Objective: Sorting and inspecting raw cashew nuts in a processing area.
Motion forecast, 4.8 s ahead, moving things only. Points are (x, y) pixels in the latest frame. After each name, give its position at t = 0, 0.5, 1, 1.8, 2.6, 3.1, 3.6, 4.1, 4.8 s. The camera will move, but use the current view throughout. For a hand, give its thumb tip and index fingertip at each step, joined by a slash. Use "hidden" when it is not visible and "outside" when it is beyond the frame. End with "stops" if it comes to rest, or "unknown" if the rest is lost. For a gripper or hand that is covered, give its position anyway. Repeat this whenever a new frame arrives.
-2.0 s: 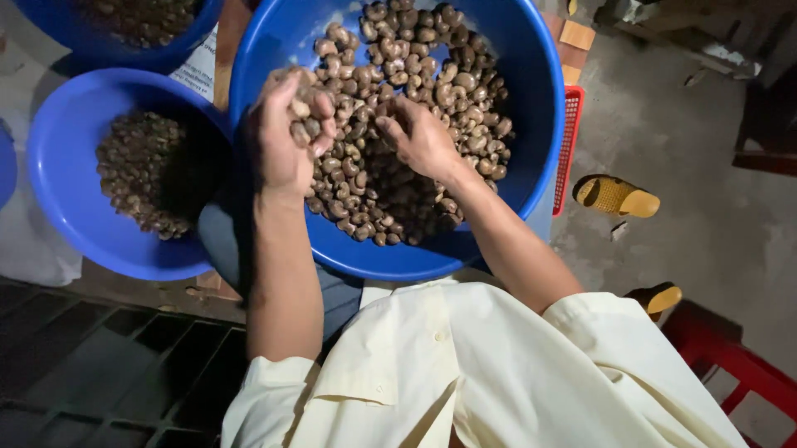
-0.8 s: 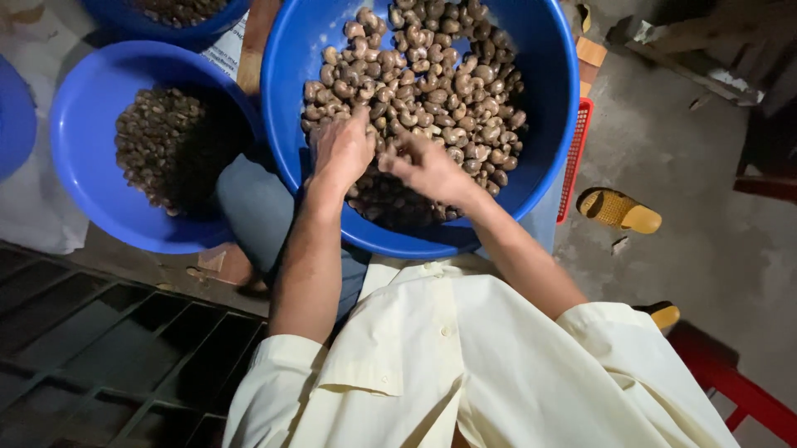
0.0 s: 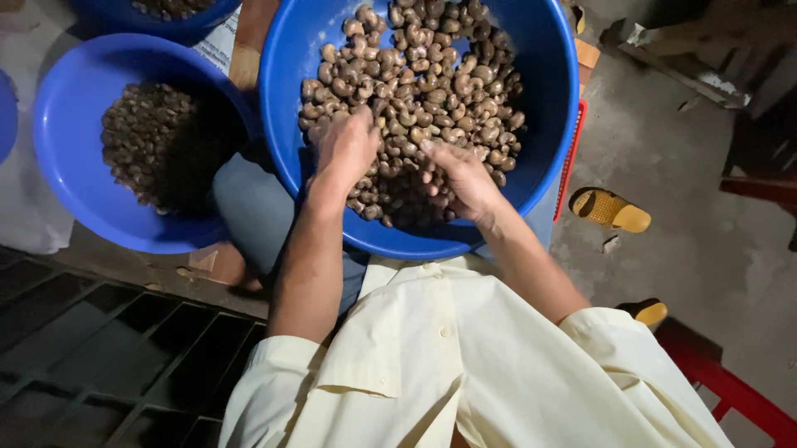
handful of raw cashew nuts: hidden hidden hidden hidden (364, 117) (424, 158) (627, 164) (578, 186) hidden
left hand: (375, 129)/(367, 125) (353, 137)/(348, 126) (365, 114)/(353, 105) (348, 106)/(346, 108) (380, 119)/(368, 110) (436, 146)/(436, 130) (324, 114)/(309, 88) (360, 134)/(341, 84) (307, 89)/(310, 73)
right hand: (428, 143)/(431, 165) (399, 162)/(401, 152) (408, 133)/(408, 117) (415, 130)/(413, 120) (452, 104)/(431, 107) (439, 103)/(418, 123) (660, 132)/(626, 130) (603, 171)/(586, 167) (460, 163)/(443, 126)

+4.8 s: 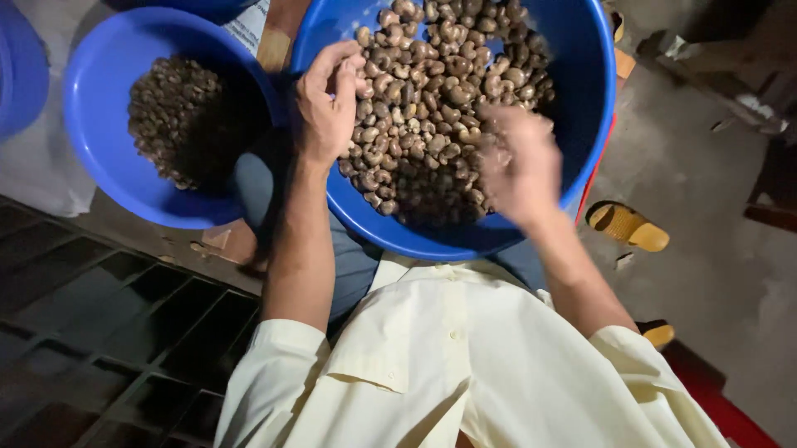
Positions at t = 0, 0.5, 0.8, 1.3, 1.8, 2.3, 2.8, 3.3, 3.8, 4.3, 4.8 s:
handful of raw cashew nuts: hidden hidden hidden hidden hidden (367, 61) (348, 83) (314, 80) (324, 74) (335, 68) (346, 62)
left hand: (349, 67)/(354, 51) (350, 75)/(358, 57) (354, 92)/(364, 67) (351, 97)/(363, 84) (364, 105)/(364, 88) (378, 71)/(373, 50) (348, 54)/(355, 56) (311, 56)/(320, 36) (368, 82)/(368, 79) (358, 91)/(363, 79) (325, 37)/(342, 22)
right hand: (497, 154)/(484, 114) (394, 119)/(404, 61) (437, 124)/(454, 75) (450, 128)/(464, 81) (448, 127)/(461, 81) (449, 128)/(463, 83) (394, 118)/(385, 107) (351, 172)/(337, 136) (408, 155)/(409, 107) (420, 150)/(417, 121) (407, 112)/(399, 94)

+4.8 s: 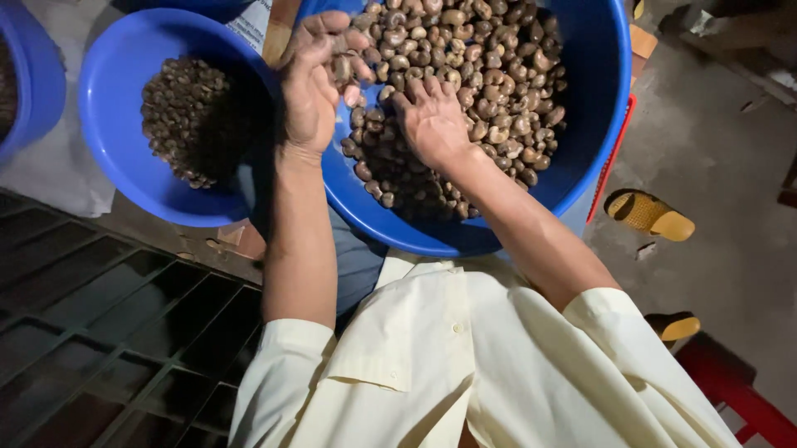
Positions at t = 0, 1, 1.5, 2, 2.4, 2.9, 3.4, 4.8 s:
handful of raw cashew nuts: (344, 67) hidden hidden (332, 78) (338, 75) hidden hidden hidden
left hand: (322, 43)/(339, 26) (355, 71)/(346, 64) (366, 90)/(355, 64) (320, 35)/(341, 45) (365, 59)/(372, 54) (385, 128)/(389, 113) (387, 104)/(380, 94) (383, 105)/(383, 94)
right hand: (410, 112)/(402, 94) (411, 83)/(399, 89) (468, 87)/(468, 77) (384, 121)/(373, 91) (392, 126)/(390, 108) (433, 148)/(432, 135) (430, 133)/(432, 129) (455, 95)/(448, 99)

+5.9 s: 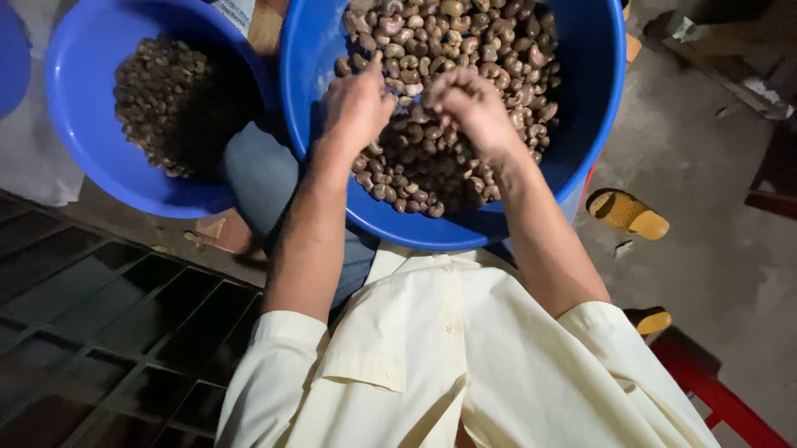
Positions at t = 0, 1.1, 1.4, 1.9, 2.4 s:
left hand: (383, 89)/(379, 86) (391, 95)/(386, 92) (330, 45)/(348, 44) (365, 91)/(362, 87) (373, 82)/(370, 79)
right hand: (437, 99)/(433, 92) (430, 95)/(426, 92) (410, 110)/(406, 94) (411, 125)/(411, 113) (432, 69)/(435, 68)

